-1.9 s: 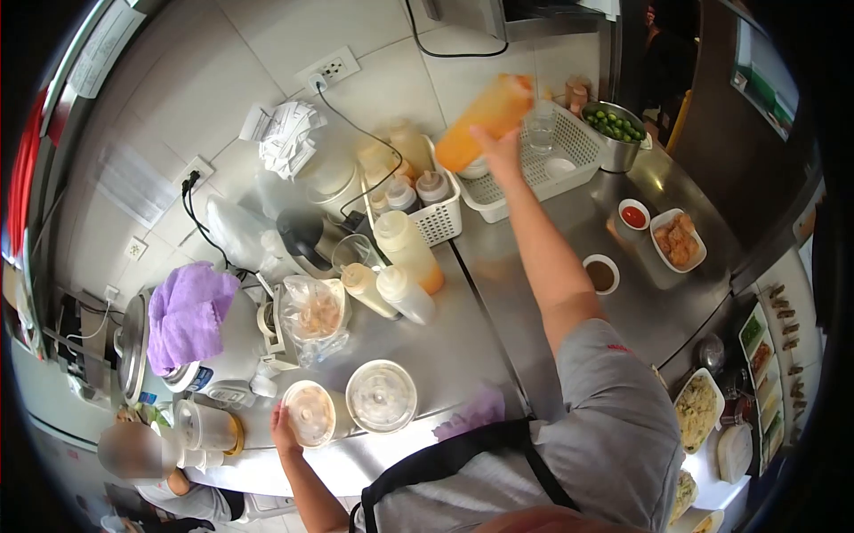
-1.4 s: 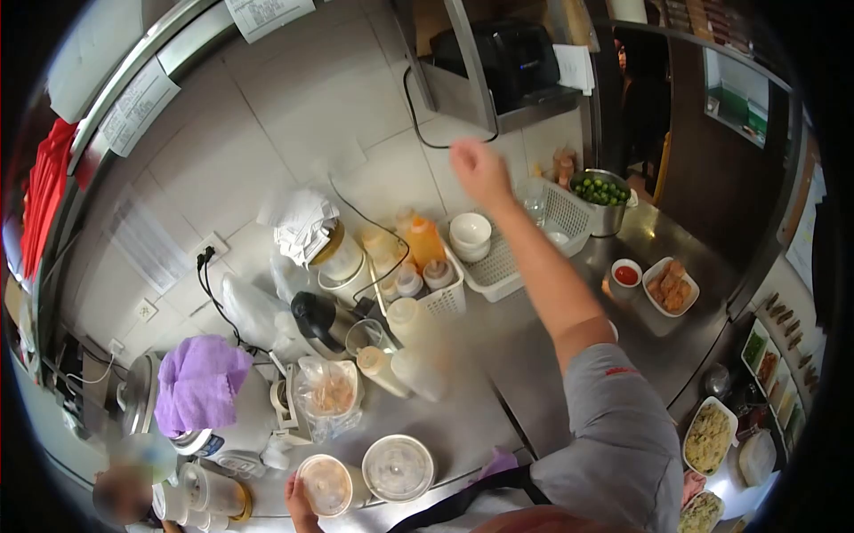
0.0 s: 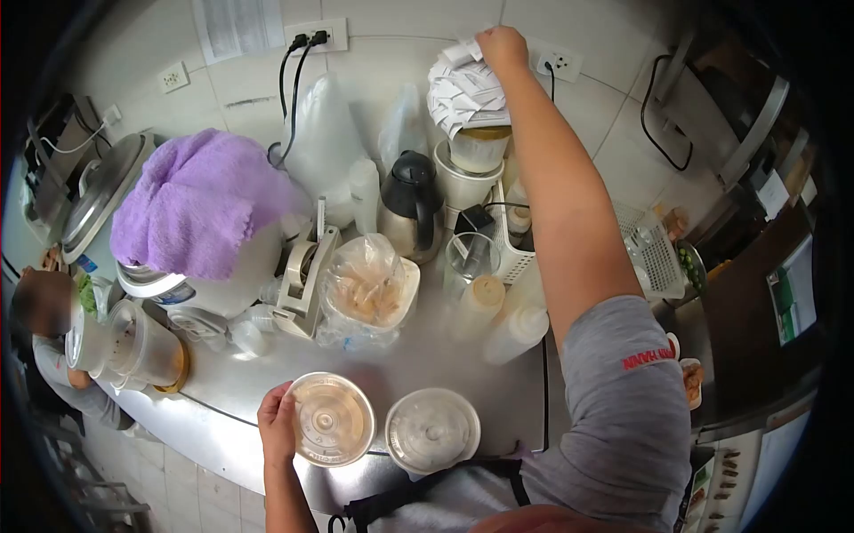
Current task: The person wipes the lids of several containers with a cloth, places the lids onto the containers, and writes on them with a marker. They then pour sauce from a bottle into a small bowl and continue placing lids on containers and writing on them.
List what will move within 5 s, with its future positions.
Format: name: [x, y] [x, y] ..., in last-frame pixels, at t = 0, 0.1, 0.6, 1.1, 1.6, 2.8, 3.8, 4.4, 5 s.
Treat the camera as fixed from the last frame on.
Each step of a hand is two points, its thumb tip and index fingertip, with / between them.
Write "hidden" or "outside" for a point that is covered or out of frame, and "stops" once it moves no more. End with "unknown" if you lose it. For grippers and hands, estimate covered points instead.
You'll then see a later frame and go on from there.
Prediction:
lidded paper bowl of tan food: [330, 418] [331, 419] [341, 426] [330, 480] [293, 470] [301, 449] [301, 449] [308, 448] [298, 448]
strip of clear tape: hidden hidden hidden hidden hidden hidden [298, 487] [318, 454] hidden
left hand: [289, 396]/[293, 386] [291, 396]/[295, 386] [301, 404]/[307, 396] [288, 457]/[291, 451] [263, 440]/[268, 437] [269, 326]/[281, 332] [273, 364]/[274, 370] [302, 413]/[300, 402] [292, 322]/[298, 330]
right hand: [476, 36]/[482, 37] [480, 52]/[489, 55] [336, 391]/[336, 371] [321, 446]/[326, 439] [292, 439]/[294, 439] [281, 285]/[292, 295] [310, 519]/[320, 525] [328, 477]/[344, 464] [285, 293]/[294, 305]

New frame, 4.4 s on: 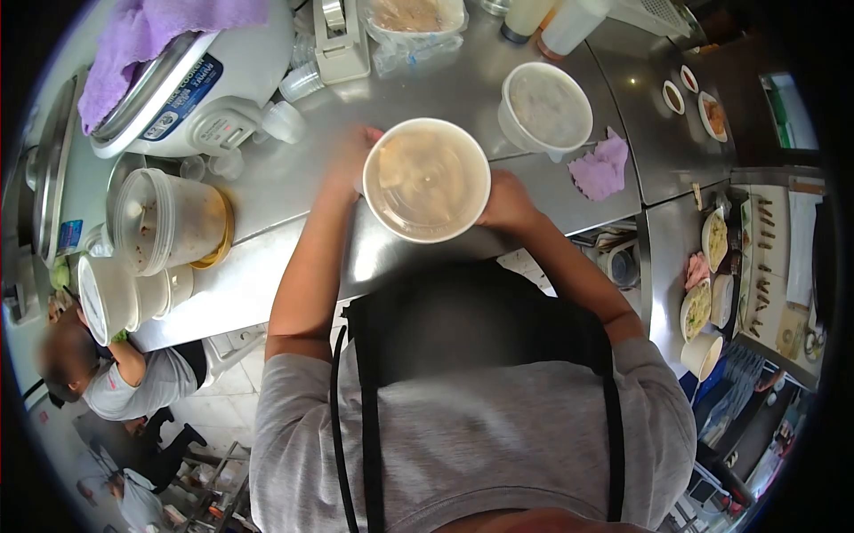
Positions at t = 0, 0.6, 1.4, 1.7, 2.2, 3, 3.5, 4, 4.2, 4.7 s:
white marker pen: hidden hidden hidden hidden hidden hidden outside [618, 47] [542, 60] [542, 63]
black marker cap: hidden hidden hidden hidden hidden hidden hidden [479, 65] [457, 68] [456, 70]
strip of clear tape: hidden hidden [387, 107] [551, 101] [526, 104] hidden hidden hidden hidden hidden
left hand: [397, 147]/[385, 143] [345, 58]/[353, 65] [348, 38]/[342, 51] [487, 30]/[486, 34] [488, 81]/[477, 83] outside outside [498, 79]/[470, 86] [490, 98]/[446, 86] [491, 101]/[444, 90]
right hand: [458, 210]/[465, 189] [328, 28]/[339, 42] [437, 172]/[447, 175] [609, 147]/[605, 160] [572, 124]/[574, 131] [541, 80]/[524, 71] outside [604, 32]/[598, 39] [513, 64]/[521, 66] [515, 67]/[523, 73]

